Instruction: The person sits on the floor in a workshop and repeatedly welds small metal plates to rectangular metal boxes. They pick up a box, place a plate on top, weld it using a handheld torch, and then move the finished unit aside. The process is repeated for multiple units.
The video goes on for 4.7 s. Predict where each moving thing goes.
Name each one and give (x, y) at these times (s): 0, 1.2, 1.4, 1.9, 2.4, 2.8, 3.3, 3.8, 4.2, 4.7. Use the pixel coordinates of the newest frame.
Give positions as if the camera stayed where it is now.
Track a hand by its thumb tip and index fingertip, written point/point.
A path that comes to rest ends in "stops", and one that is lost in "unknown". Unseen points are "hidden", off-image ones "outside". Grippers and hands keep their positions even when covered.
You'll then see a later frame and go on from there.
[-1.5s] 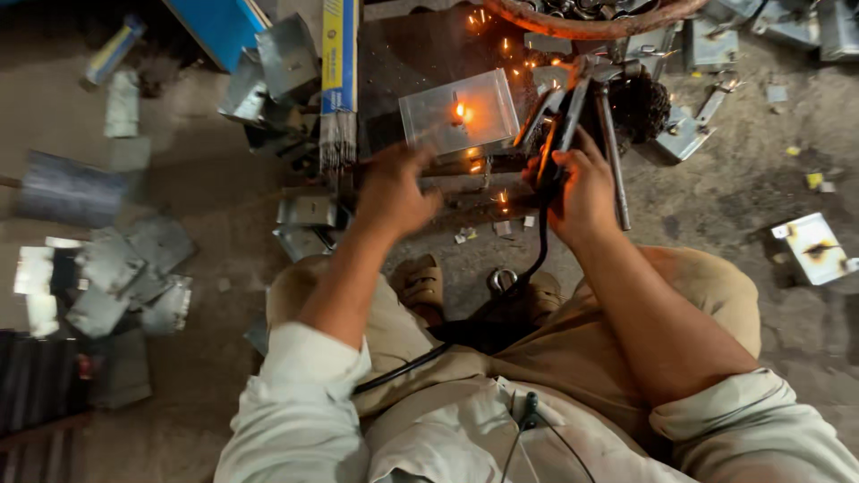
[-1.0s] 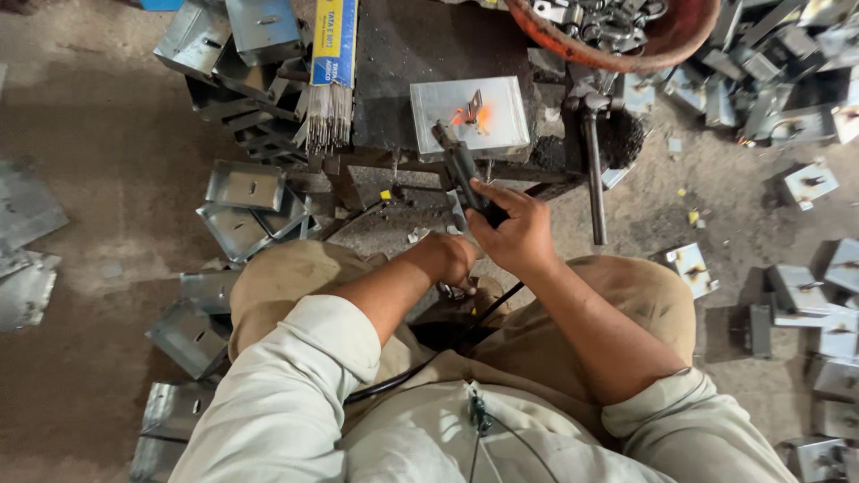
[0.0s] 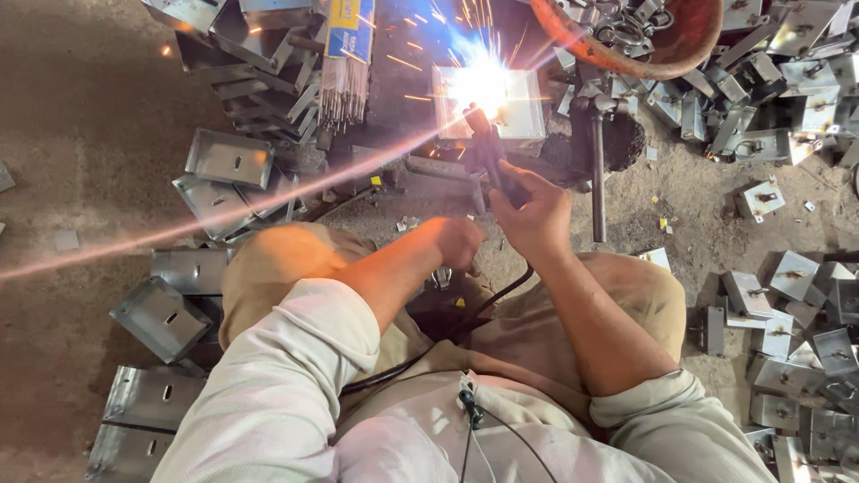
rectangular metal box with glowing weld: (489, 105) (489, 105) (484, 92) (448, 79) (679, 230) outside outside hidden hidden hidden
black welding electrode holder with cable: (494, 158) (637, 130) (714, 175) (642, 340) (669, 324) stops
rectangular slotted metal box: outside outside outside outside outside outside outside outside outside (375, 128)
left hand: (472, 275)/(474, 248) (481, 217)/(482, 194) (458, 126)/(443, 66) (410, 146)/(452, 115) (708, 272)/(772, 222) (673, 344)/(706, 298) (273, 201)/(269, 184) (249, 93)/(234, 75) (271, 50)/(270, 28) (380, 52)/(376, 42)
right hand: (495, 191)/(505, 159) (636, 162)/(635, 115) (747, 198)/(685, 170) (644, 347)/(609, 337) (633, 349)/(616, 363) (656, 364)/(647, 378) (686, 272)/(676, 273) (601, 166)/(603, 184) (586, 167)/(587, 183) (555, 158)/(553, 170)

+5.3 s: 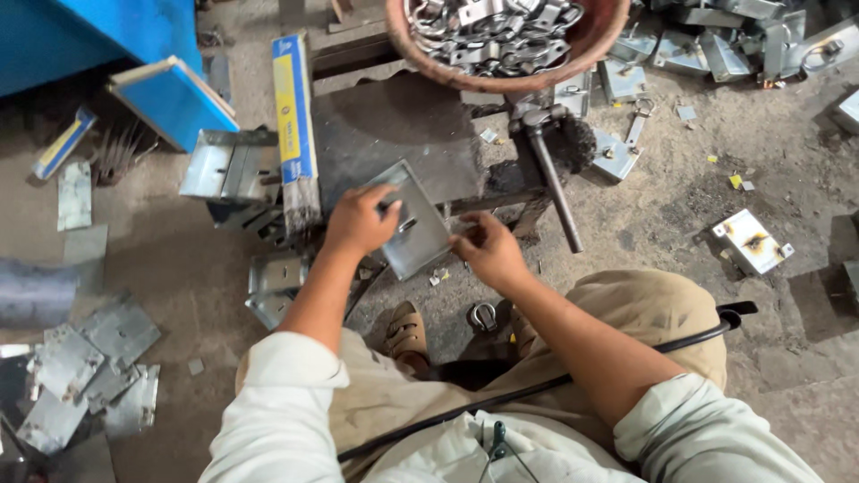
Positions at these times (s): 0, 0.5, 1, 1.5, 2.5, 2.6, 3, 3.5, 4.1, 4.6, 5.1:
rectangular slotted metal box: (407, 221) (436, 241) (402, 248) (402, 248) (404, 233) (406, 232) (405, 222) (414, 213) (377, 191) (393, 186) (382, 179)
metal latch plate with ring: hidden hidden (480, 58) (371, 204) (390, 200) (392, 200) (391, 197) (403, 195) (351, 148) (391, 182) (375, 167)
metal-handled hammer: (549, 172) (549, 172) (549, 172) (523, 166) (574, 223) (531, 232) (418, 253) (437, 252) (501, 190) (526, 184) (522, 208)
left hand: (397, 201)/(395, 188) (539, 75)/(516, 60) (491, 52)/(490, 69) (368, 177)/(368, 177) (386, 176)/(380, 177) (386, 174)/(381, 175) (387, 177)/(382, 172) (386, 180)/(379, 174) (366, 195)/(359, 198) (391, 186)/(382, 171) (374, 166)/(372, 158)
right hand: (454, 238)/(461, 221) (446, 250)/(460, 211) (496, 188)/(533, 151) (506, 208)/(532, 166) (560, 252)/(559, 225) (614, 287)/(597, 256) (471, 296)/(480, 255) (496, 283)/(495, 268) (550, 218)/(552, 181) (552, 220)/(569, 185) (618, 222)/(644, 196)

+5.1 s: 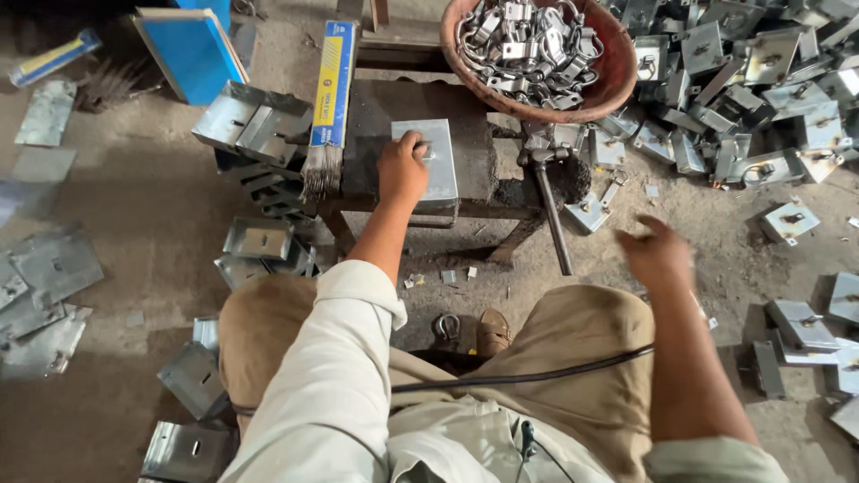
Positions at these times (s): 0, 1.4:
rectangular slotted metal box: (425, 161) (443, 161)
metal latch plate with ring: (423, 149) (441, 154)
right hand: (622, 238)/(644, 222) (512, 212)/(528, 194)

